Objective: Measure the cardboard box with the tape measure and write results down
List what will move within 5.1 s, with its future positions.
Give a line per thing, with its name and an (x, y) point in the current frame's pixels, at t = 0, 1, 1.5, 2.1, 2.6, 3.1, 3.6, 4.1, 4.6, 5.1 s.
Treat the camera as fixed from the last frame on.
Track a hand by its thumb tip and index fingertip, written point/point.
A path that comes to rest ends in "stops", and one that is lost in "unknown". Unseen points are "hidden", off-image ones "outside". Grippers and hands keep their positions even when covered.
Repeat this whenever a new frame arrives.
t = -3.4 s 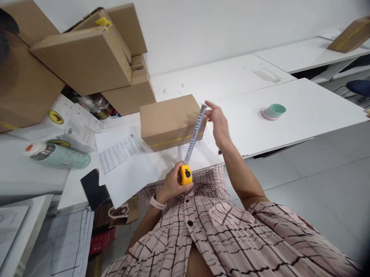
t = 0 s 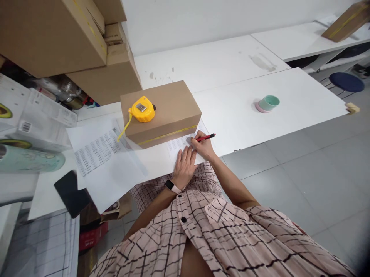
yellow tape measure: (143, 110) (143, 110) (143, 110) (143, 110) (143, 110) (144, 110) (171, 126) (125, 115) (108, 117) (109, 114)
red and black pen: (205, 138) (204, 137) (204, 138) (204, 138) (208, 138) (201, 141) (196, 144) stops
left hand: (198, 165)/(195, 150) (197, 165)/(195, 150) (197, 165)/(195, 150) (197, 165)/(195, 150) (197, 165)/(195, 150) (157, 123)/(144, 109) (176, 129)/(168, 113) (121, 110)/(119, 102) (101, 110)/(107, 112) (101, 106)/(107, 108)
right hand: (192, 138)/(197, 142) (193, 139)/(197, 142) (193, 139)/(197, 142) (193, 138)/(197, 141) (195, 135)/(201, 140) (210, 137)/(204, 130) (198, 125)/(188, 120) (198, 87)/(203, 88) (183, 93)/(187, 95) (184, 94)/(189, 98)

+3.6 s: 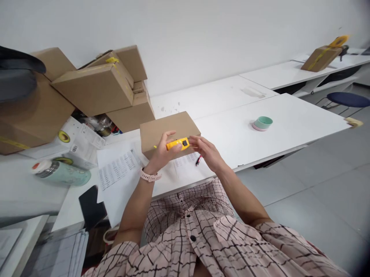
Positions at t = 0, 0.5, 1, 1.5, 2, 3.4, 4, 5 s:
yellow tape measure: (178, 145) (144, 137) (131, 140) (132, 138) (131, 135) (178, 162) (156, 171) (177, 170)
left hand: (181, 145)/(175, 134) (143, 133)/(142, 128) (129, 134)/(131, 136) (129, 132)/(131, 133) (128, 128)/(132, 131) (170, 155)/(179, 155) (158, 168)/(153, 158) (181, 170)/(178, 160)
right hand: (197, 141)/(191, 138) (195, 116)/(200, 116) (187, 120)/(190, 122) (187, 121)/(192, 124) (187, 121)/(194, 124) (168, 114)/(170, 117) (193, 97)/(188, 105) (184, 115)/(174, 106)

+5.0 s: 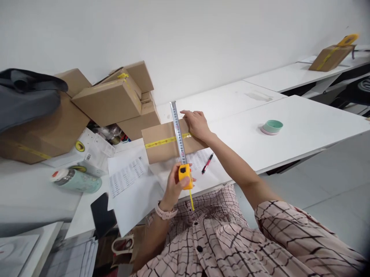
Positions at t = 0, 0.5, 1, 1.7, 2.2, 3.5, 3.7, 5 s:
yellow tape measure: (185, 176) (198, 185) (197, 186) (193, 207) (190, 199) (173, 143) (178, 138) (175, 147)
small cardboard box with yellow tape: (172, 140) (173, 140) (172, 141) (174, 152) (174, 152) (179, 138) (183, 135) (177, 144)
left hand: (189, 177)/(186, 166) (204, 187)/(198, 177) (204, 190)/(196, 176) (201, 221)/(192, 195) (196, 210)/(176, 183) (183, 147)/(174, 137) (185, 143)/(179, 132) (200, 191)/(197, 177)
right hand: (190, 121)/(180, 113) (187, 121)/(176, 118) (185, 121)/(177, 117) (215, 138)/(205, 132) (205, 178)/(197, 177) (206, 160)/(203, 159) (208, 160)/(204, 159) (208, 160)/(210, 164)

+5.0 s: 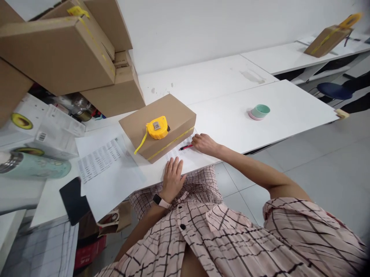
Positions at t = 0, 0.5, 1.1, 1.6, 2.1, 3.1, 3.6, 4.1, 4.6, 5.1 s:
red and black pen: (188, 146) (203, 151) (203, 148) (202, 149) (202, 149) (203, 148) (203, 148) (204, 148) (204, 148) (208, 148)
left hand: (184, 174)/(182, 161) (195, 171)/(195, 160) stops

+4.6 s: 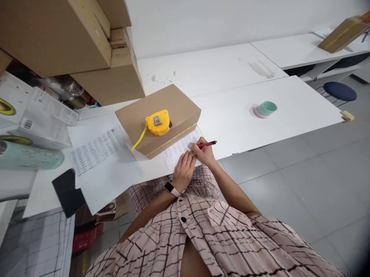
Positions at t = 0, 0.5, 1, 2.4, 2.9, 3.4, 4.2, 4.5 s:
yellow tape measure: (158, 123) (158, 123) (160, 123) (105, 130) (104, 136) (105, 138) (105, 149) (156, 181)
left hand: (194, 166)/(195, 155) (194, 167)/(196, 156) (168, 131)/(155, 116) unknown
right hand: (193, 144)/(199, 148) (200, 139)/(202, 140) (211, 140)/(205, 133) (179, 99)/(182, 103) (177, 98)/(186, 103) (176, 100)/(187, 102) (177, 95)/(184, 101) (167, 74)/(172, 80)

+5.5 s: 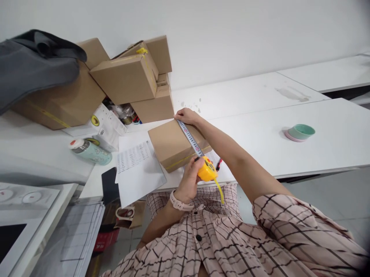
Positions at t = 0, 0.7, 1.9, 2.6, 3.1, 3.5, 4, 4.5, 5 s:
yellow tape measure: (207, 169) (160, 164) (171, 152) (193, 150) (205, 164) (205, 164) (205, 163) (198, 176) (207, 195)
small cardboard box with yellow tape: (177, 143) (188, 136) (197, 129) (195, 120) (193, 120) (193, 120) (192, 120) (196, 130) (198, 131)
left hand: (204, 158)/(204, 160) (159, 159)/(154, 154) (173, 149)/(169, 144) (197, 147)/(191, 143) (212, 161)/(206, 158) (212, 165)/(206, 159) (211, 164)/(206, 158) (203, 177)/(197, 167) (212, 209)/(209, 190)

